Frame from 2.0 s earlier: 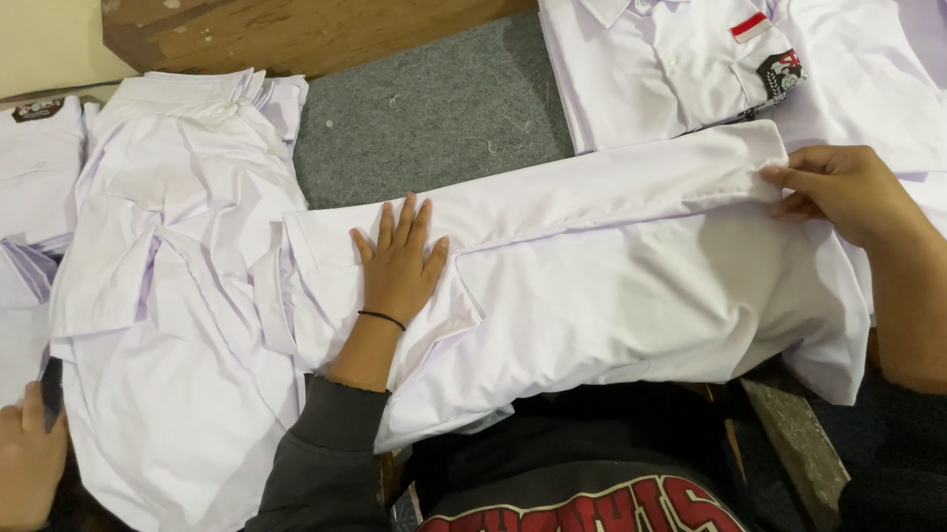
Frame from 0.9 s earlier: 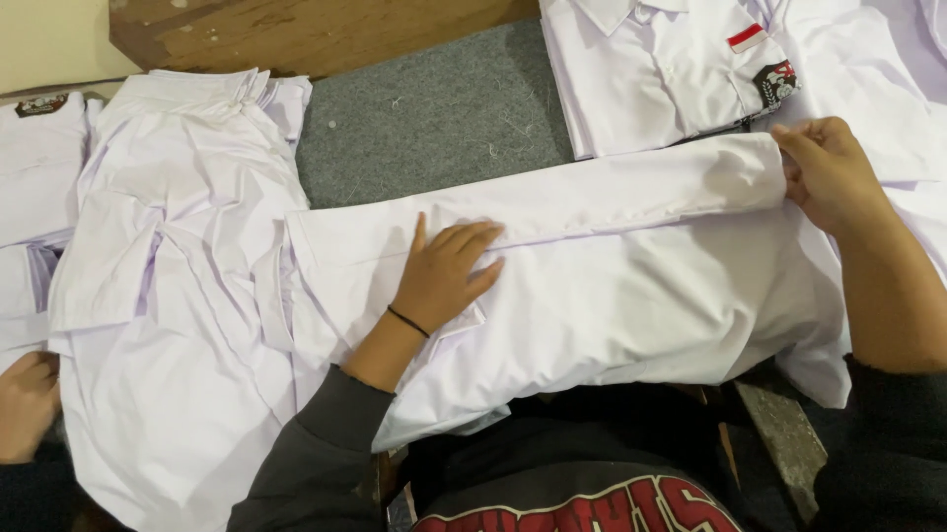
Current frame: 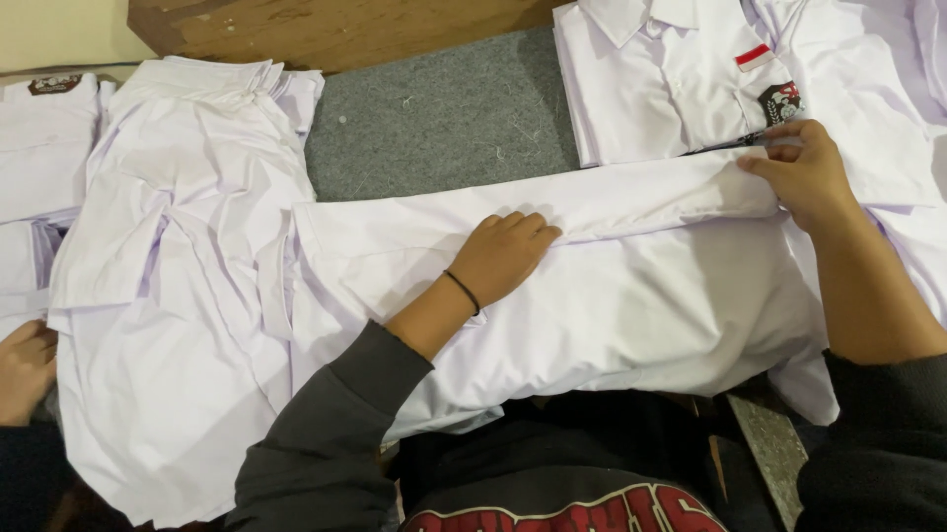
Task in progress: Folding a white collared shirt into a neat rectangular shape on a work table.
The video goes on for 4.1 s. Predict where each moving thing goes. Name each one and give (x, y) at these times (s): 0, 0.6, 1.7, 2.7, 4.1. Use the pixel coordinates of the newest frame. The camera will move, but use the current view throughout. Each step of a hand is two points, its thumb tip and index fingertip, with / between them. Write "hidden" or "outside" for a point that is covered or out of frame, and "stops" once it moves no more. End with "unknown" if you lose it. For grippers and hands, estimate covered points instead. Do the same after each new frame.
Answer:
white collared shirt: (559, 284) (549, 278) (551, 287) (530, 300) (515, 298)
left hand: (543, 246)/(552, 235) (702, 268)/(698, 233) (504, 234)/(489, 196) (304, 280)/(310, 257) (329, 295)/(317, 311)
right hand: (740, 157)/(770, 136) (750, 152)/(756, 141) (703, 226)/(711, 172) (456, 288)/(430, 266) (462, 266)/(467, 263)

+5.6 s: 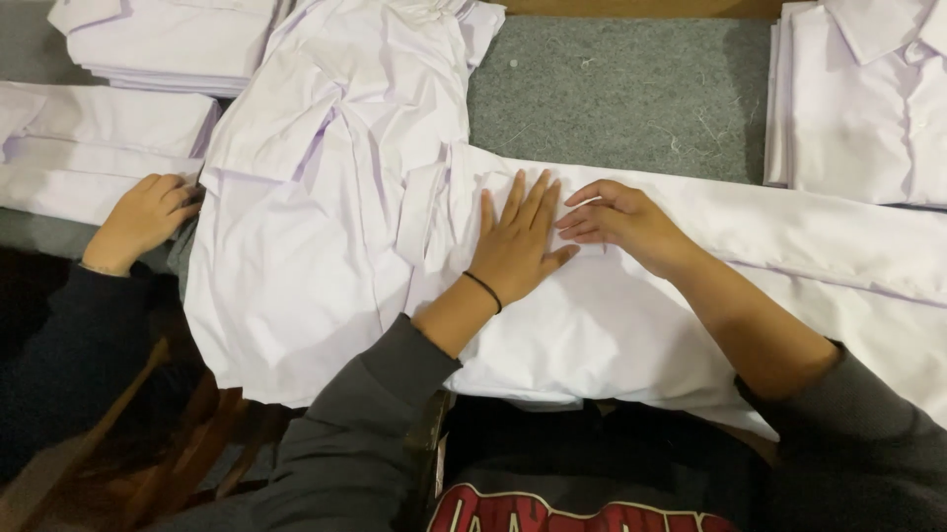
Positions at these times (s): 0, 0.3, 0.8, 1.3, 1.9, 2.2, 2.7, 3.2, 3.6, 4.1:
left hand: (573, 249)/(557, 187) (577, 250)/(550, 190) (572, 246)/(549, 194) (530, 219)/(515, 182) (481, 186)/(476, 156) (492, 145)/(496, 139) (501, 152)/(500, 150) (470, 111)/(469, 87) (496, 110)/(485, 130) (507, 147)/(497, 144)
right hand: (586, 210)/(566, 203) (664, 131)/(665, 122) (600, 178)/(578, 168) (567, 233)/(561, 196) (603, 242)/(609, 199) stops

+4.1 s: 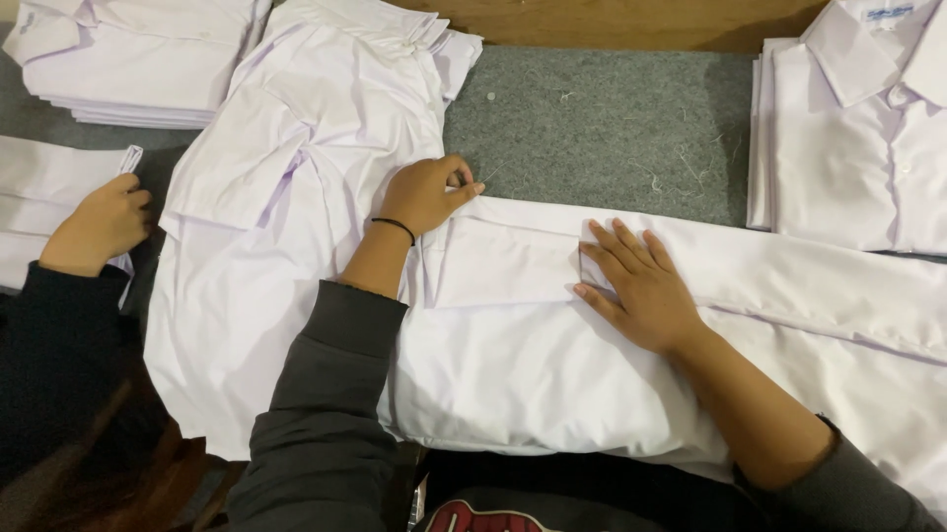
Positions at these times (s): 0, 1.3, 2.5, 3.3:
white collared shirt: (654, 337) (673, 342) (675, 352) (679, 349)
left hand: (477, 191)/(468, 187) (543, 290)/(538, 241) (603, 280)/(591, 232) (581, 283)/(551, 208)
right hand: (576, 290)/(583, 248) (652, 288)/(670, 240) (611, 286)/(626, 242) (834, 322)/(867, 279)

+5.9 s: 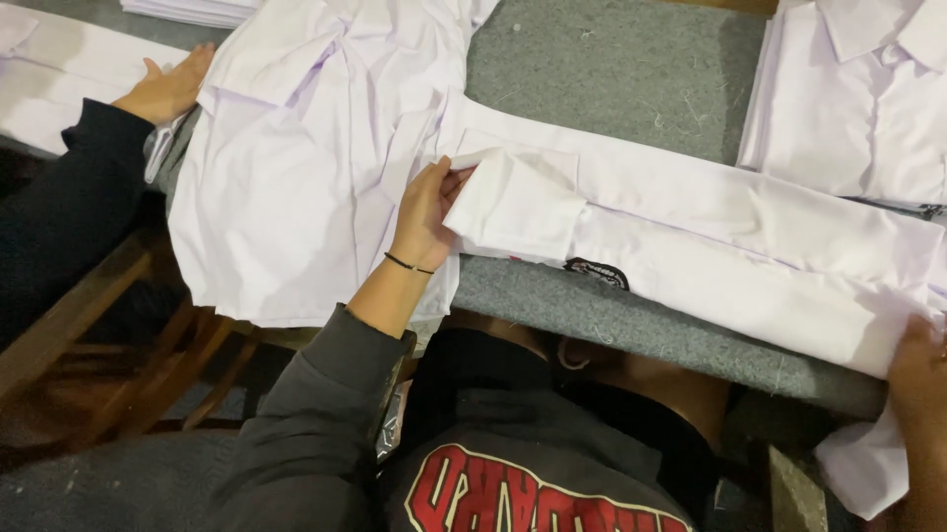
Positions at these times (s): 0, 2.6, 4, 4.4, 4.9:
white collared shirt: (666, 241) (665, 234) (654, 234) (641, 226) (643, 219)
left hand: (448, 158)/(458, 166) (457, 255)/(465, 243) (596, 322)/(601, 269) (552, 301)/(569, 286) (405, 223)/(388, 200)
right hand: (923, 319)/(923, 313) (796, 307)/(824, 283) (652, 199)/(652, 210) (610, 168)/(617, 137) (535, 268)/(530, 210)

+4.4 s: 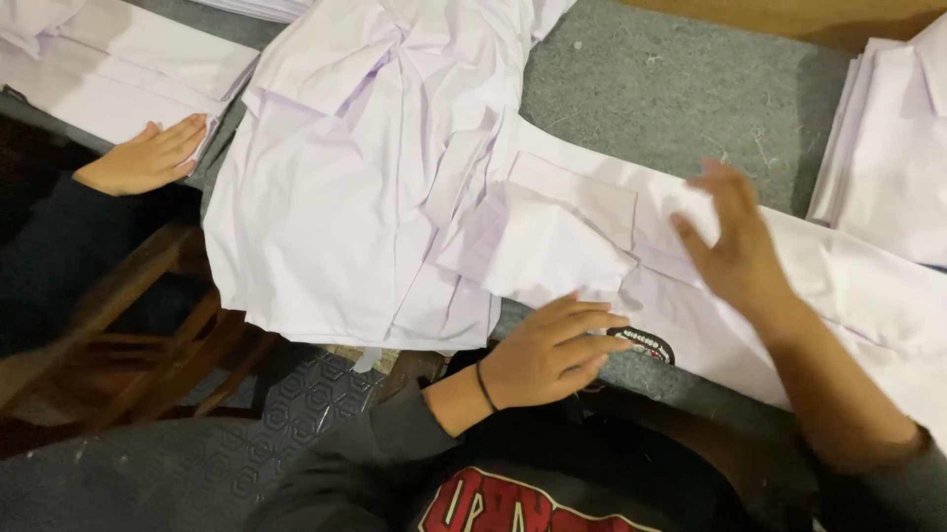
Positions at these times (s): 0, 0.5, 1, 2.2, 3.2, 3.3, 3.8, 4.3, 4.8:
left hand: (605, 357)/(627, 345) (451, 255)/(434, 227) (483, 256)/(481, 250) (606, 268)/(621, 240) (522, 199)/(551, 181) (520, 201)/(546, 186) (595, 258)/(601, 213) (582, 232)/(575, 185) (633, 269)/(636, 220)
right hand: (678, 219)/(689, 187) (584, 314)/(583, 252) (585, 323)/(582, 271) (632, 199)/(645, 195) (606, 299)/(605, 282) (608, 298)/(608, 283) (595, 314)/(589, 268) (628, 358)/(623, 300) (752, 395)/(752, 333)

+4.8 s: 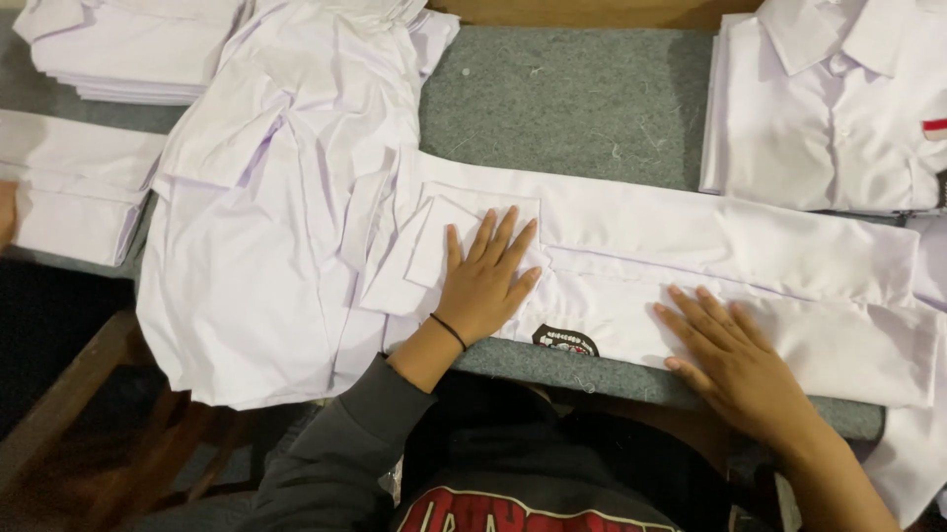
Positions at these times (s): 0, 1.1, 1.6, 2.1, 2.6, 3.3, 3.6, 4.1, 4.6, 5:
left hand: (536, 270)/(532, 222) (532, 266)/(538, 238) (501, 234)/(485, 237) (493, 227)/(479, 236) (484, 217)/(467, 228) (582, 387)/(588, 323) (583, 401)/(573, 321) (576, 367)/(572, 315) (586, 310)/(598, 273) (592, 317)/(599, 271)
right hand: (672, 366)/(657, 307) (916, 326)/(923, 328) (910, 315)/(921, 313) (899, 299)/(922, 306) (901, 302)/(928, 310) (562, 379)/(578, 317) (576, 387)/(606, 314) (806, 359)/(879, 335) (600, 325)/(604, 278) (736, 324)/(759, 269)

